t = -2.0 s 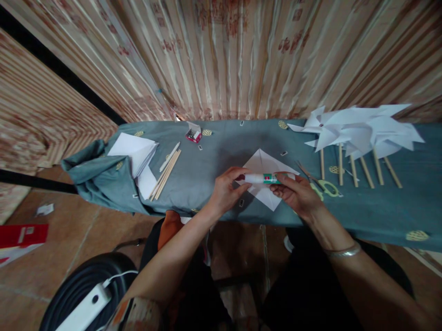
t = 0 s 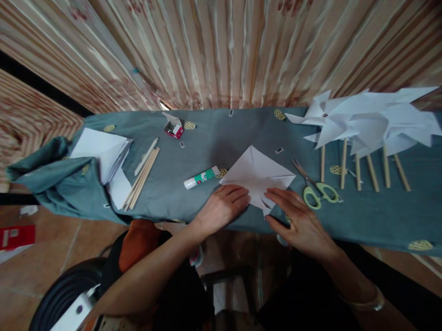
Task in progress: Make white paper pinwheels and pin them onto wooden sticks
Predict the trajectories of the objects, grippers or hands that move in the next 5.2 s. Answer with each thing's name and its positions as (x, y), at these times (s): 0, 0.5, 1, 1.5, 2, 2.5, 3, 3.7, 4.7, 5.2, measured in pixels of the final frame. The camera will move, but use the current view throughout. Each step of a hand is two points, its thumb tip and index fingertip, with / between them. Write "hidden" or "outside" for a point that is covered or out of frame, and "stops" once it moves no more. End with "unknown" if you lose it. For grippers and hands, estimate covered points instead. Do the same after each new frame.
left hand: (247, 206)/(249, 200) (248, 203)/(255, 194) (249, 201)/(255, 198) (249, 203)/(255, 197) (250, 202)/(254, 197) (249, 202)/(255, 198) (249, 200)/(253, 197) (247, 202)/(250, 197) (251, 208)/(252, 205) (253, 212)/(253, 209)
right hand: (268, 213)/(262, 196) (262, 194)/(259, 195) (261, 191)/(259, 192) (261, 191)/(259, 191) (262, 191)/(253, 184) (263, 191)/(253, 184) (259, 192)/(251, 183) (282, 176)/(282, 158) (284, 203)/(272, 194) (265, 194)/(265, 195)

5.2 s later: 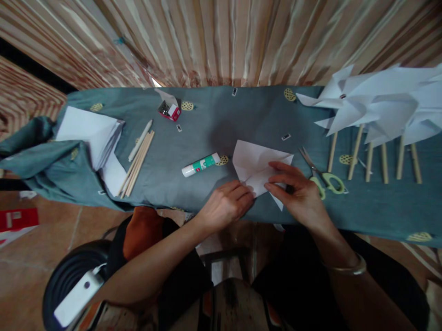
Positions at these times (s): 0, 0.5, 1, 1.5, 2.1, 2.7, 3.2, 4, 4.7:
right hand: (267, 184)/(267, 184) (262, 181)/(261, 181) (261, 181)/(261, 180) (260, 181)/(259, 180) (262, 181)/(255, 176) (257, 185)/(246, 175) (277, 175)/(265, 158) (288, 180)/(285, 173) (270, 188)/(267, 188)

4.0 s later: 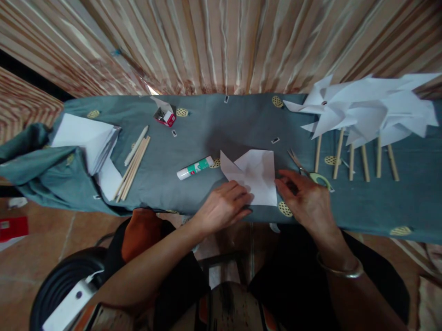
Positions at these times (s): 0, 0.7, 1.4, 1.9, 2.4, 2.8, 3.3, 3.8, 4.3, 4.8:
left hand: (252, 208)/(251, 197) (247, 203)/(249, 200) (246, 205)/(253, 199) (247, 204)/(252, 198) (247, 203)/(251, 197) (247, 204)/(251, 198) (246, 203)/(251, 198) (249, 206)/(250, 199) (247, 203)/(250, 198) (228, 186)/(235, 186)
right hand: (278, 181)/(275, 174) (262, 189)/(259, 189) (257, 187)/(255, 184) (255, 187)/(253, 185) (254, 187)/(251, 183) (255, 187)/(248, 182) (257, 188)/(244, 180) (250, 184)/(240, 182) (269, 175)/(256, 166) (276, 170)/(273, 161)

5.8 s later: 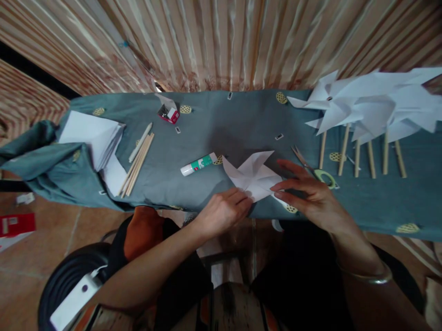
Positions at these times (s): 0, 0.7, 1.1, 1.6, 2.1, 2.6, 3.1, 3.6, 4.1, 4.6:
right hand: (277, 194)/(272, 189) (260, 188)/(258, 188) (260, 187)/(259, 187) (259, 188)/(255, 185) (259, 188)/(251, 183) (259, 187)/(249, 181) (260, 188)/(246, 181) (265, 190)/(247, 183) (266, 188)/(250, 183) (270, 187)/(251, 182)

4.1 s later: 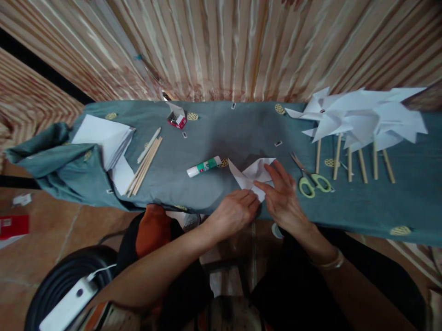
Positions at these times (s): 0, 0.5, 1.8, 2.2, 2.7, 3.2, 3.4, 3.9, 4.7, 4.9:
left hand: (256, 210)/(256, 207) (257, 210)/(256, 206) (257, 211)/(256, 207) (250, 202)/(250, 187) (262, 210)/(260, 198) (260, 205)/(263, 200) (258, 207)/(266, 196) (259, 209)/(264, 204) stops
right hand: (268, 190)/(252, 185) (271, 189)/(254, 184) (265, 178)/(270, 164) (267, 176)/(271, 163) (279, 180)/(277, 168) (279, 192)/(274, 186) (275, 193)/(273, 192) (269, 190)/(268, 189) (267, 192)/(262, 192) (267, 192)/(261, 192)

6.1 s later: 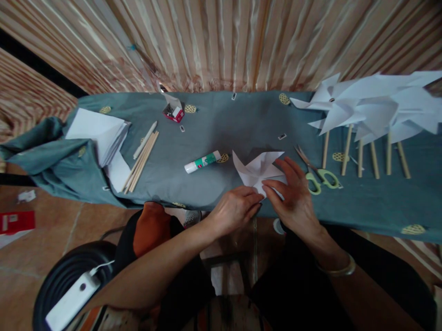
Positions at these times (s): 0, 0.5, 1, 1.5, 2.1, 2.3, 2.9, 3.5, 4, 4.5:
left hand: (260, 205)/(265, 200) (260, 205)/(264, 202) (260, 205)/(265, 199) (260, 205)/(263, 203) (260, 204)/(264, 200) (260, 204)/(264, 201) (260, 204)/(264, 200) (260, 203)/(263, 201) (235, 187)/(238, 178) (235, 175)/(238, 173)
right hand: (267, 187)/(261, 187) (268, 187)/(262, 186) (270, 187)/(269, 189) (267, 186)/(266, 188) (267, 185)/(263, 186) (267, 186)/(262, 187) (267, 185)/(263, 187) (267, 188)/(253, 180) stops

